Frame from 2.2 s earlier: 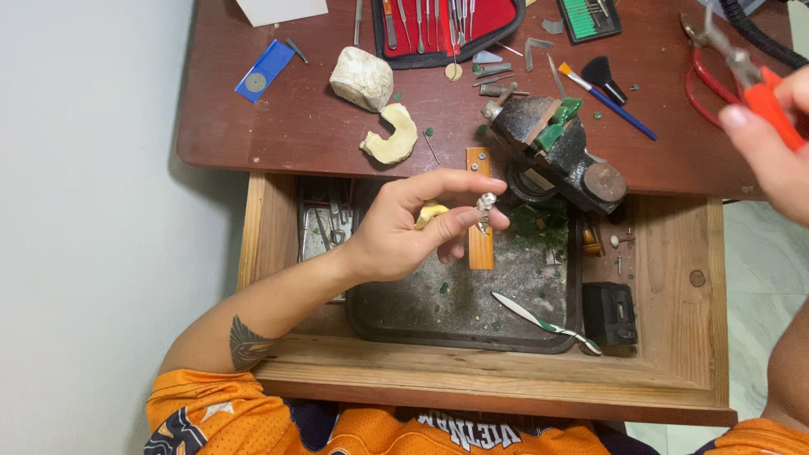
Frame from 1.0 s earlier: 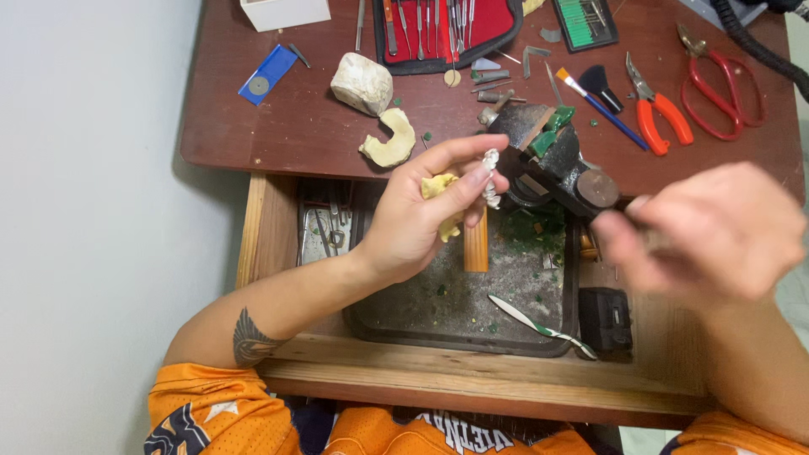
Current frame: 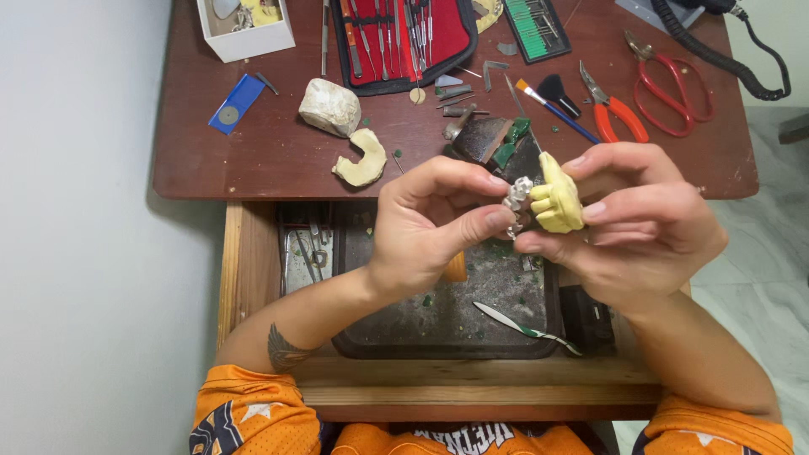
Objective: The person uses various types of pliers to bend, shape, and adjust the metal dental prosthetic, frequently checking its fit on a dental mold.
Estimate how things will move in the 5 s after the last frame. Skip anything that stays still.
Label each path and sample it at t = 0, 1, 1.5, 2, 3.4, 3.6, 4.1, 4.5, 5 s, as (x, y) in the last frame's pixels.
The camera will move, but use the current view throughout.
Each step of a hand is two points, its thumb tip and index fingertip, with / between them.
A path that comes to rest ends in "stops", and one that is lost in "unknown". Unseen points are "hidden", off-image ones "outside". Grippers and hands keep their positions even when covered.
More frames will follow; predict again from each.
yellow dental mold with teeth: (556, 198) (540, 205) (539, 244) (549, 279) (542, 281) (527, 285) (528, 279) (546, 277) (501, 234)
silver metal dental prosthetic: (518, 206) (522, 202) (517, 245) (524, 289) (553, 248) (544, 250) (539, 238) (525, 263) (505, 211)
left hand: (504, 222)/(497, 189) (515, 235)/(503, 210) (514, 256)/(514, 233) (514, 300)/(520, 278) (513, 286)/(519, 243) (512, 284)/(518, 248) (508, 280)/(514, 244) (529, 301)/(520, 244) (493, 246)/(505, 195)
right hand: (520, 252)/(593, 211) (536, 238)/(567, 205) (535, 267)/(552, 264) (520, 298)/(550, 302) (556, 313)/(572, 298) (548, 280)/(543, 266) (552, 267)/(536, 260) (558, 275)/(552, 256) (590, 184)/(609, 160)

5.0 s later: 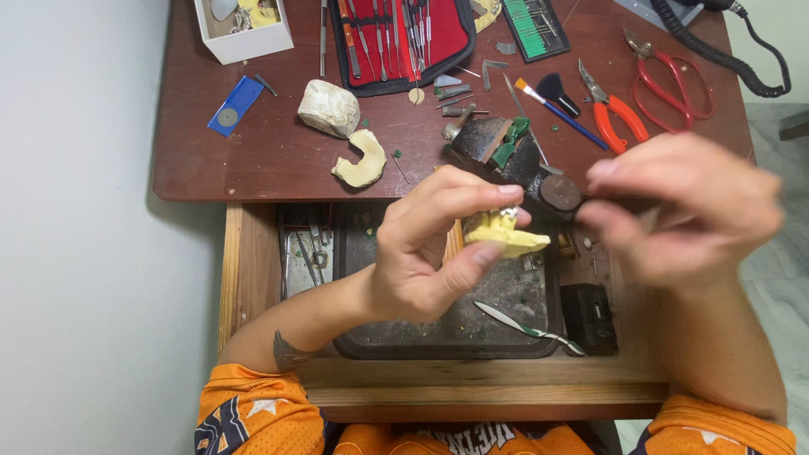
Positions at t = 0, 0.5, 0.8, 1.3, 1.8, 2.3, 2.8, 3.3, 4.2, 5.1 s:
orange-handled bent-nose pliers: (607, 106) (607, 106) (612, 108) (618, 101) (658, 207) (682, 263) (661, 263) (657, 245) (539, 244) (522, 243)
yellow dental mold with teeth: (503, 235) (493, 227) (467, 182) (483, 221) (491, 228) (502, 245) (500, 239) (507, 227) (443, 259) (439, 263)
silver metal dental prosthetic: (507, 212) (519, 218) (488, 178) (509, 215) (508, 208) (525, 223) (518, 213) (517, 202) (454, 244) (442, 248)
left hand: (495, 247)/(507, 196) (476, 211)/(508, 202) (456, 165)/(498, 156) (467, 206)/(505, 200) (477, 221)/(519, 193) (496, 249)/(506, 212) (502, 254)/(496, 216) (513, 242)/(496, 208) (458, 271)/(448, 245) (452, 288)/(427, 250)
right hand: (592, 184)/(610, 160) (638, 102)/(664, 72) (607, 101)/(623, 81) (606, 110)/(628, 97) (621, 209)/(675, 158) (654, 264)/(706, 278) (616, 259)/(690, 276) (604, 259)/(667, 245) (538, 261)/(569, 276) (517, 266)/(557, 272)

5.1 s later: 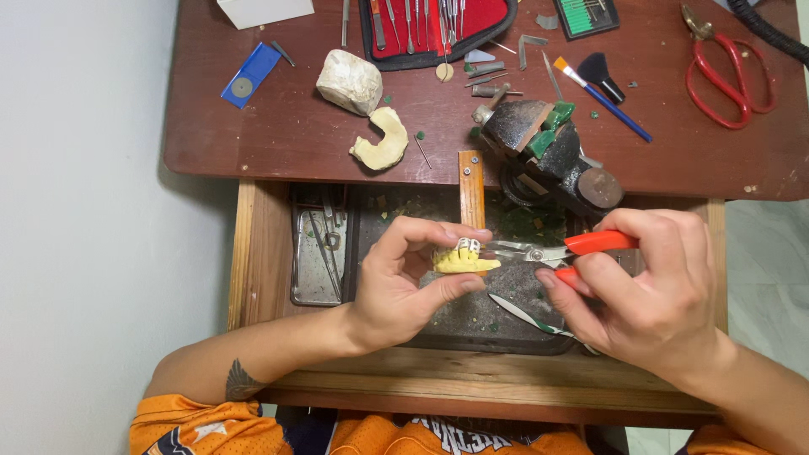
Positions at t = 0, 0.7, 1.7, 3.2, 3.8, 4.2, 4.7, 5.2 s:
orange-handled bent-nose pliers: (571, 254) (573, 253) (570, 259) (563, 272) (570, 257) (553, 233) (564, 197) (559, 205)
yellow dental mold with teeth: (464, 260) (465, 257) (469, 262) (479, 276) (473, 260) (477, 233) (514, 226) (514, 239)
silver metal dental prosthetic: (468, 244) (468, 237) (468, 241) (475, 256) (471, 239) (470, 217) (495, 219) (497, 232)
left hand: (476, 288)/(452, 246) (459, 265)/(449, 245) (468, 272)/(454, 257) (477, 292)/(463, 272) (472, 273)/(462, 254) (480, 251)/(453, 226) (490, 243)/(499, 217) (484, 254)/(485, 227)
right hand: (547, 267)/(592, 277) (547, 258)/(592, 272) (553, 271)/(596, 277) (548, 287)/(604, 304) (553, 274)/(608, 276) (515, 267)/(537, 256) (531, 234)/(528, 231) (533, 246)/(532, 243)

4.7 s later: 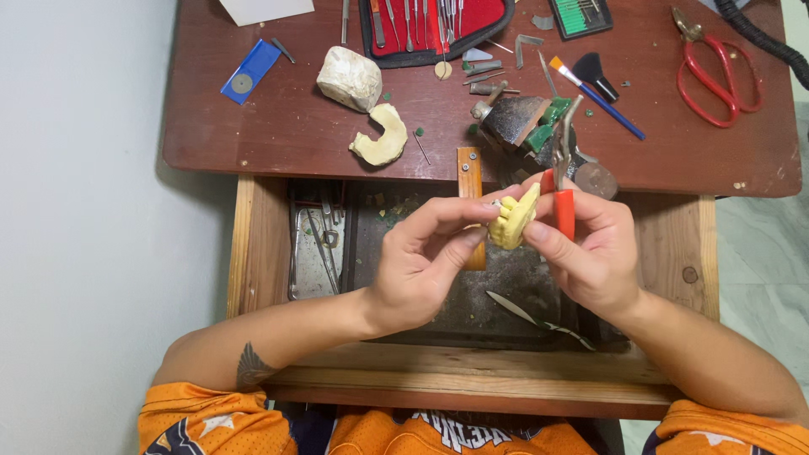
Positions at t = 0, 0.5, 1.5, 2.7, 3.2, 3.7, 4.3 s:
orange-handled bent-nose pliers: (561, 190) (556, 198) (546, 196) (559, 198) (550, 207) (551, 220) (545, 204)
yellow dental mold with teeth: (513, 217) (513, 231) (505, 227) (506, 238) (509, 239) (508, 243) (509, 234)
silver metal dental prosthetic: (494, 211) (496, 224) (487, 226) (483, 234) (485, 240) (487, 246) (489, 231)
left hand: (490, 233)/(499, 207) (484, 245)/(484, 219) (480, 235)/(476, 206) (473, 239)/(470, 230) (476, 237)/(474, 225) (479, 247)/(473, 238) (483, 242)/(479, 225)
right hand: (529, 226)/(526, 224) (531, 238)/(530, 235) (520, 230)/(517, 239) (524, 249)/(521, 226) (515, 242)/(519, 246) (511, 245)/(519, 253) (513, 231)/(527, 250)

